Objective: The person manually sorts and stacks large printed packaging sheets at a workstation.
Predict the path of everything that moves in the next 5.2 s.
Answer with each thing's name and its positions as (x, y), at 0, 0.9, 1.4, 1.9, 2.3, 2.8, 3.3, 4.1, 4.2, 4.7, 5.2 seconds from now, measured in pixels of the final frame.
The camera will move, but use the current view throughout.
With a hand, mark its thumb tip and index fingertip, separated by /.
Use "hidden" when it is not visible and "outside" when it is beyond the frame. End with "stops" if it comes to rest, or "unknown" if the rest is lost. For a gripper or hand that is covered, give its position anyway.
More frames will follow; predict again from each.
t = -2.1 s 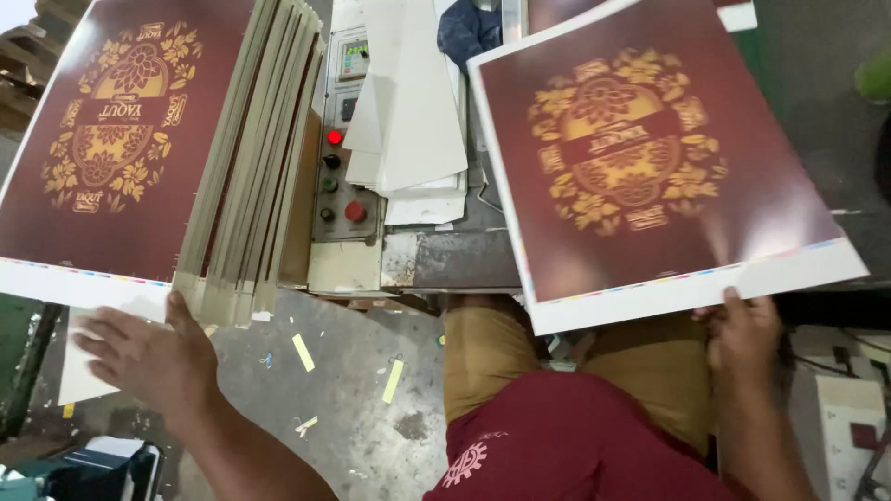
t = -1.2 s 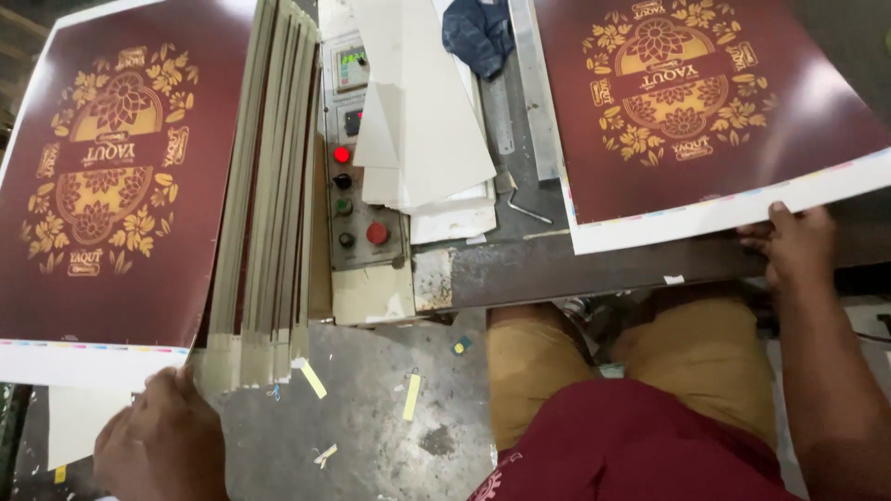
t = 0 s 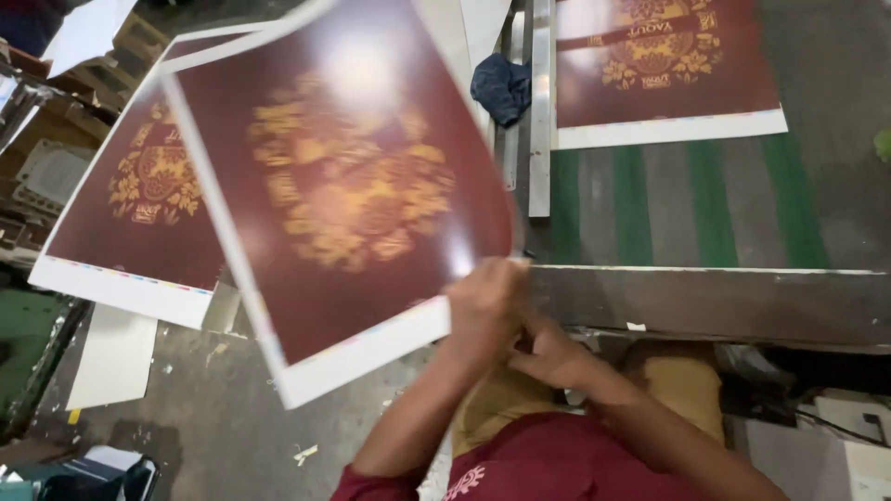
maroon and gold printed sheet: (348, 167) (683, 179) (677, 140) (582, 32) (582, 32) (582, 32) hidden hidden hidden hidden hidden
maroon and gold printed sheet: (167, 160) (167, 160) (216, 144) (287, 149) (390, 152) (636, 164) (689, 193) (676, 101) stops
maroon and gold printed sheet: hidden hidden hidden (132, 106) (132, 106) (132, 106) (218, 136) (294, 133) (366, 136) (498, 169) (613, 194)
left hand: (520, 283)/(523, 271) (224, 322)/(193, 318) (184, 337)/(180, 345) (455, 261)/(449, 264) (502, 291)/(491, 264) (220, 302)/(168, 301) (146, 309)/(149, 332) (310, 241)/(309, 248) (425, 255)/(430, 254) (482, 246)/(479, 231) (352, 227)/(334, 231)
right hand: (500, 354)/(498, 308) (795, 341)/(810, 318) (778, 275)/(780, 266) (541, 296)/(535, 273) (566, 278)/(560, 276) (766, 314)/(771, 297) (791, 357)/(792, 346) (657, 300)/(654, 282) (578, 307)/(573, 287) (659, 306)/(668, 293) (792, 355)/(787, 348)

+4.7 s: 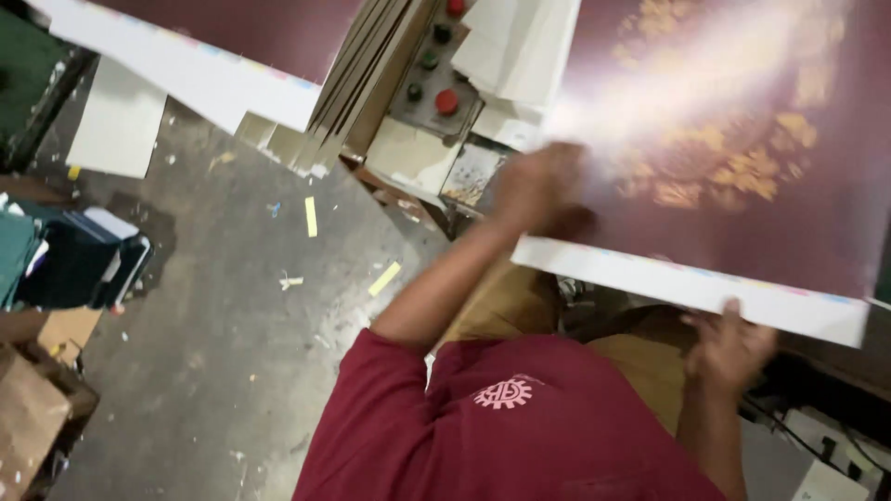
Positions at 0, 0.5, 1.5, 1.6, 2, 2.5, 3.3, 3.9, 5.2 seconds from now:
maroon and gold printed sheet: (724, 84) (784, 164) outside outside outside outside hidden hidden hidden
maroon and gold printed sheet: (237, 21) (237, 21) (237, 21) (237, 21) outside (500, 16) (836, 118) (833, 98) outside
maroon and gold printed sheet: hidden hidden hidden hidden hidden outside outside outside (637, 31)
left hand: (576, 171)/(580, 152) (420, 96)/(397, 94) (319, 119)/(255, 94) (322, 126)/(244, 103) (306, 123)/(292, 142) (684, 222)/(658, 227) (317, 122)/(246, 94) (237, 139)/(208, 132) (663, 236)/(656, 199)
right hand: (729, 297)/(745, 287) (841, 390)/(838, 381) (845, 301)/(849, 293) (855, 267)/(855, 261) (848, 242)/(865, 236) (573, 272)/(584, 237) (794, 350)/(797, 339) (819, 274)/(817, 267) (655, 248)/(641, 255)

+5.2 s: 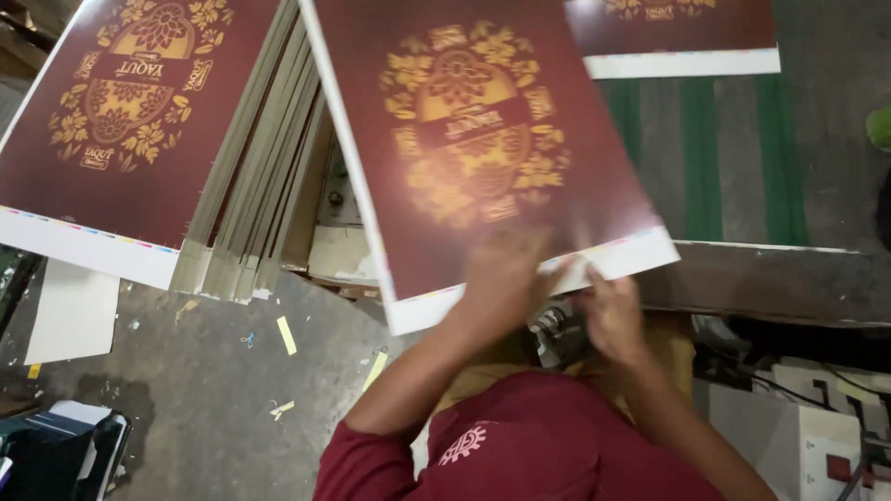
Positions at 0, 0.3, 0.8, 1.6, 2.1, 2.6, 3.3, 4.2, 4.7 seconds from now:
maroon and gold printed sheet: (471, 122) (633, 128) (697, 132) outside outside hidden hidden hidden hidden
maroon and gold printed sheet: (139, 70) (139, 70) (139, 70) (190, 86) (443, 122) (663, 152) (686, 87) outside outside
maroon and gold printed sheet: hidden hidden hidden (149, 66) (149, 66) (149, 66) (158, 75) (419, 123) (628, 146)
left hand: (568, 263)/(552, 234) (275, 204)/(272, 203) (188, 260)/(145, 257) (259, 223)/(257, 235) (603, 296)/(578, 271) (212, 247)/(134, 245) (168, 258)/(153, 267) (603, 273)/(574, 256) (219, 225)/(214, 222)
right hand: (588, 268)/(580, 277) (723, 281)/(739, 263) (775, 283)/(790, 265) (664, 234)/(669, 220) (551, 300)/(554, 310) (765, 302)/(782, 285) (752, 205)/(753, 196) (535, 282)/(539, 257) (735, 297)/(741, 285)

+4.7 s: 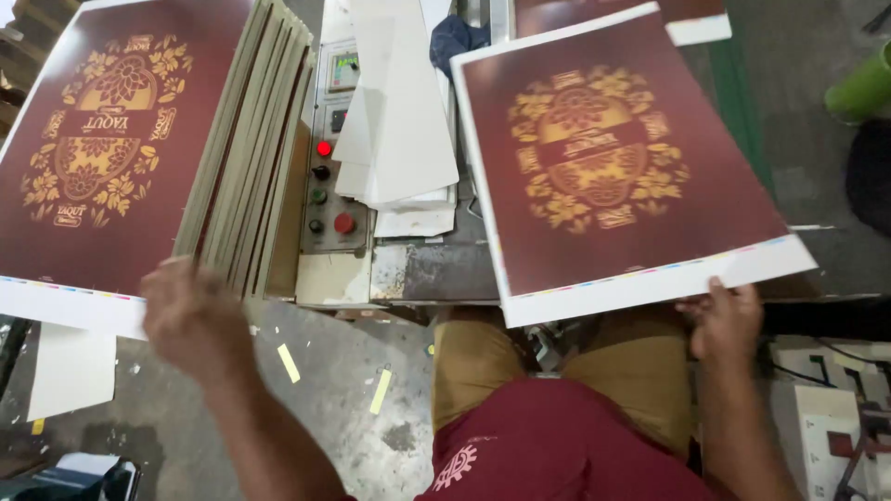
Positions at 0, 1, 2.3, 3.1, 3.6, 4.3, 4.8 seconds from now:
maroon and gold printed sheet: (592, 146) (631, 65) hidden hidden hidden hidden hidden
maroon and gold printed sheet: (107, 125) (109, 127) (630, 157) (648, 69) (648, 69) (648, 69) hidden
maroon and gold printed sheet: hidden (177, 191) (177, 191) (109, 129) (314, 165) (582, 162) (637, 161)
left hand: (195, 272)/(189, 270) (87, 311)/(90, 323) (170, 294)/(126, 301) (78, 321)/(77, 335) (520, 278)/(505, 271) (202, 272)/(155, 268) (166, 306)/(141, 302)
right hand: (712, 279)/(716, 266) (706, 220)/(725, 207) (747, 297)/(754, 280) (717, 223)/(722, 211) (516, 329)/(506, 289) (718, 288)/(724, 271) (749, 293)/(758, 276)

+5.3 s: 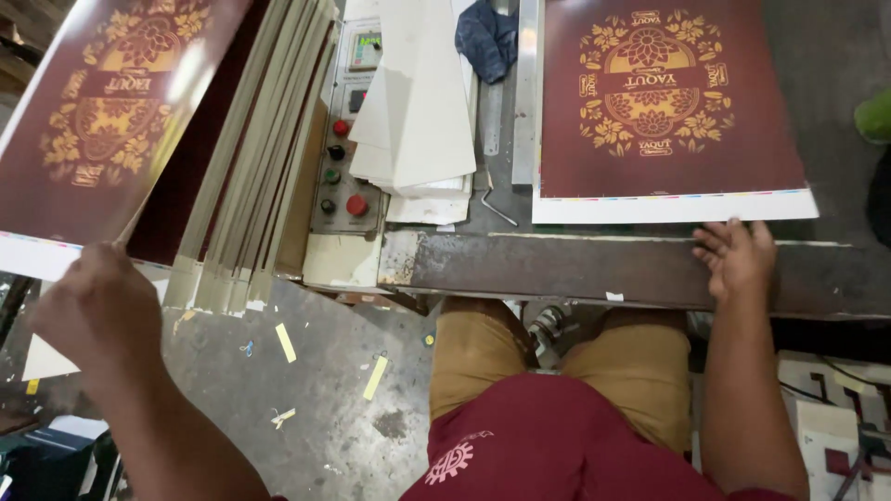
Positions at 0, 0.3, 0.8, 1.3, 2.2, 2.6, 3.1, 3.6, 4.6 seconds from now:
maroon and gold printed sheet: (125, 84) (209, 100) (473, 117) (626, 148) (638, 90) (633, 20) (633, 20) hidden hidden
maroon and gold printed sheet: (195, 153) (195, 153) (195, 153) (195, 153) (110, 79) (100, 87) (441, 106) (611, 135) (647, 66)
maroon and gold printed sheet: hidden hidden hidden hidden hidden (111, 75) (111, 75) (111, 75) (156, 103)
left hand: (114, 271)/(116, 286) (331, 233)/(329, 240) (561, 283)/(545, 243) (184, 249)/(126, 248) (111, 263)/(102, 289) (117, 243)/(110, 258) (554, 256)/(561, 233) (265, 242)/(244, 236) (247, 272)/(247, 285)
right hand: (732, 219)/(742, 212) (627, 253)/(626, 239) (557, 282)/(547, 277) (741, 301)/(756, 281) (736, 210)/(734, 204) (692, 266)/(700, 247) (497, 318)/(497, 285) (703, 285)/(705, 274) (713, 220)/(728, 210)

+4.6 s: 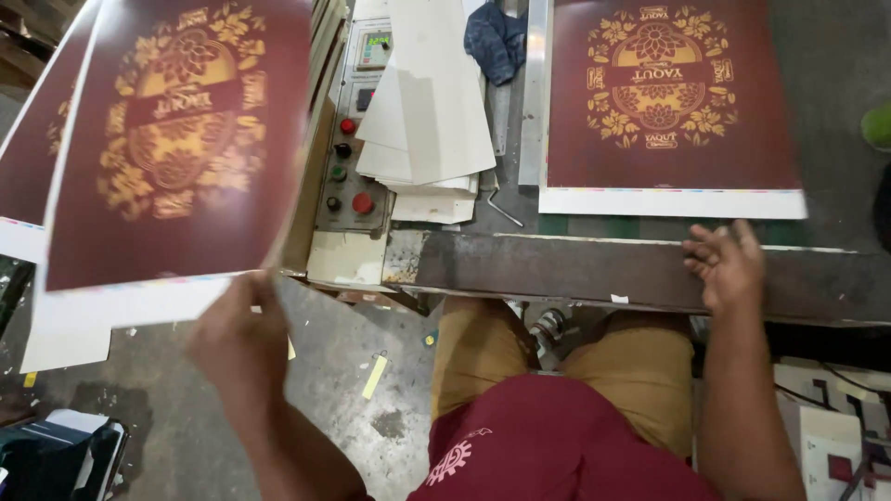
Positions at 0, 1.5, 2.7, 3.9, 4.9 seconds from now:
maroon and gold printed sheet: (181, 106) (657, 156) (651, 31) outside outside
maroon and gold printed sheet: (45, 125) (45, 125) (133, 76) (573, 123) (661, 27)
left hand: (261, 273)/(261, 285) (188, 281)/(149, 280) (145, 300)/(147, 315) (275, 203)/(266, 195) (85, 274)/(87, 292)
right hand: (722, 229)/(737, 219) (769, 297)/(781, 278) (715, 134)/(716, 131) (688, 254)/(699, 236) (728, 169)/(742, 163)

